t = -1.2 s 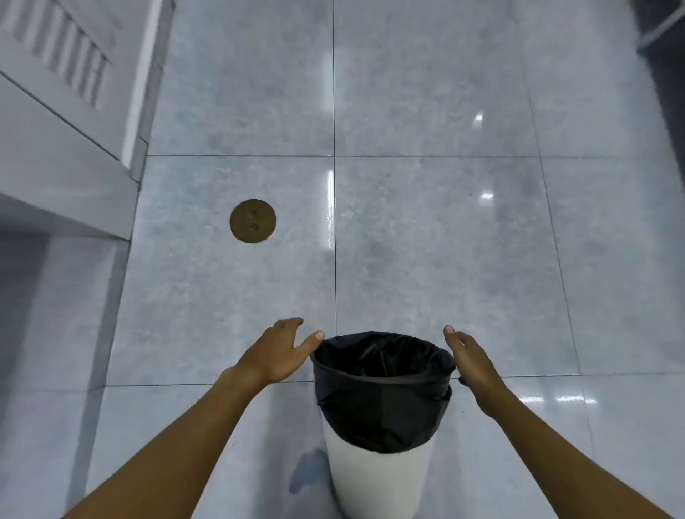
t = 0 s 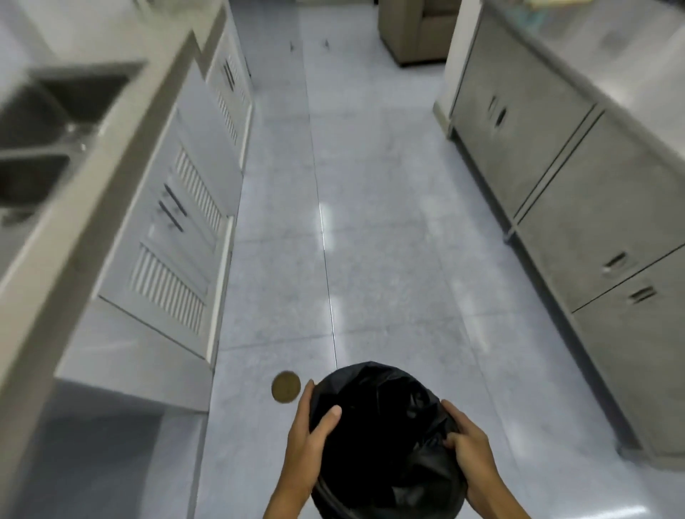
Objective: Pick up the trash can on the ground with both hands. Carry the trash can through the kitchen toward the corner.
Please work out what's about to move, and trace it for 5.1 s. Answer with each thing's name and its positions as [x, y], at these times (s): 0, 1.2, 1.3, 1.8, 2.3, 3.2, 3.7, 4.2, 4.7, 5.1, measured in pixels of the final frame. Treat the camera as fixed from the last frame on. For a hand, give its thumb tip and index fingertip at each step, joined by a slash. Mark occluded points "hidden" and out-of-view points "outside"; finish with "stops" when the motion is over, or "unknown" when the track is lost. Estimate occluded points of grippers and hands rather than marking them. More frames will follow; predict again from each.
white trash can with black liner: [387, 444] [388, 47] [382, 33] outside outside outside outside outside outside outside
left hand: [343, 405]/[319, 378] [339, 14]/[331, 60] outside/[332, 35] outside outside outside outside outside outside outside
right hand: [450, 449]/[442, 411] [435, 33]/[439, 40] [426, 16]/[431, 23] outside outside outside outside outside outside outside

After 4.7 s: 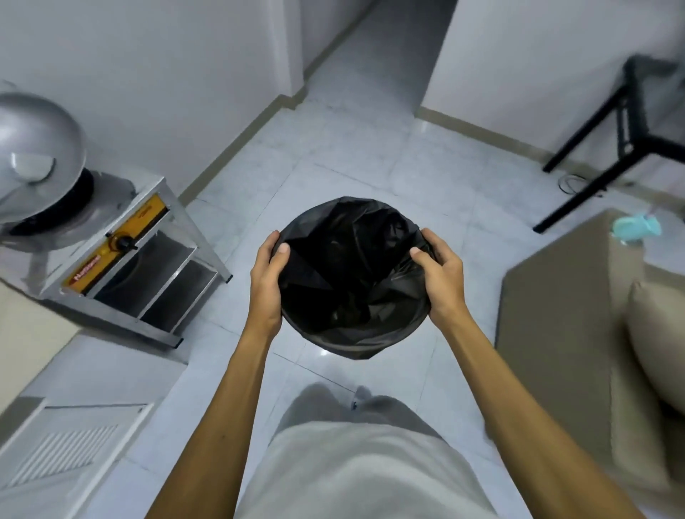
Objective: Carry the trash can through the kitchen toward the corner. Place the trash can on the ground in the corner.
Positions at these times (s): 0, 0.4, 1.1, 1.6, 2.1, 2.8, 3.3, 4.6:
white trash can with black liner: [353, 277] [316, 181] [251, 120] [249, 167] [249, 213] [248, 222] [243, 224] [213, 211]
left hand: [288, 239]/[283, 225] [255, 154]/[250, 161] [209, 120]/[202, 124] [217, 176]/[210, 180] [227, 221]/[219, 226] [232, 229]/[219, 235] [227, 231]/[214, 237] [199, 212]/[184, 219]
right hand: [410, 244]/[417, 224] [350, 147]/[353, 132] [268, 94]/[265, 86] [256, 142]/[253, 140] [253, 194]/[249, 189] [251, 205]/[246, 198] [246, 205]/[243, 197] [211, 189]/[210, 188]

